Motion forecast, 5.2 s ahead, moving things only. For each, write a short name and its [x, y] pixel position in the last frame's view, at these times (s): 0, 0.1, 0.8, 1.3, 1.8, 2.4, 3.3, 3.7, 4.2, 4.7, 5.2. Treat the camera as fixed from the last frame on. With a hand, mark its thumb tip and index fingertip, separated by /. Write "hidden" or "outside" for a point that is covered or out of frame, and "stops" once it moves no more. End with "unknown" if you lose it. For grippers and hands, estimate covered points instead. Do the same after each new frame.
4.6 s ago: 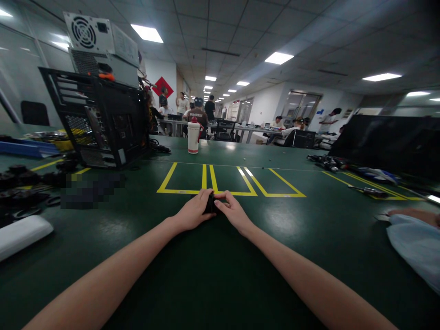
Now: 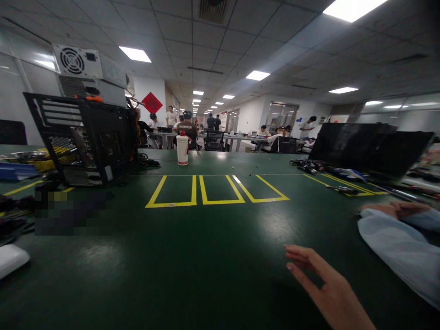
small black plastic device: hidden hidden hidden [189, 230] [200, 207] [197, 218] stops
right hand: [291, 268]/[288, 252] [297, 263]/[295, 251] [250, 288]/[242, 275] [190, 233]/[193, 226] [202, 209]/[203, 203] [204, 215]/[202, 210] stops

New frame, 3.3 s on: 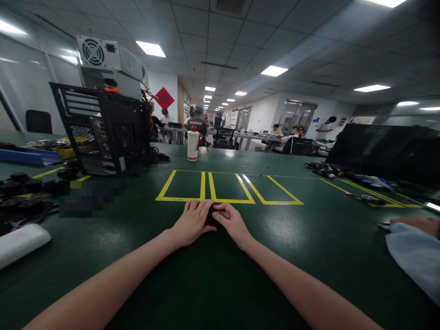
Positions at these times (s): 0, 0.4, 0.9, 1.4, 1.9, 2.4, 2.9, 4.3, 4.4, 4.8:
right hand: [215, 215]/[215, 211] [213, 217]/[211, 209] [212, 215]/[209, 210] [211, 215]/[210, 208] [212, 214]/[211, 210] [212, 217]/[212, 212] [210, 224]/[211, 213] [211, 215]/[211, 211] stops

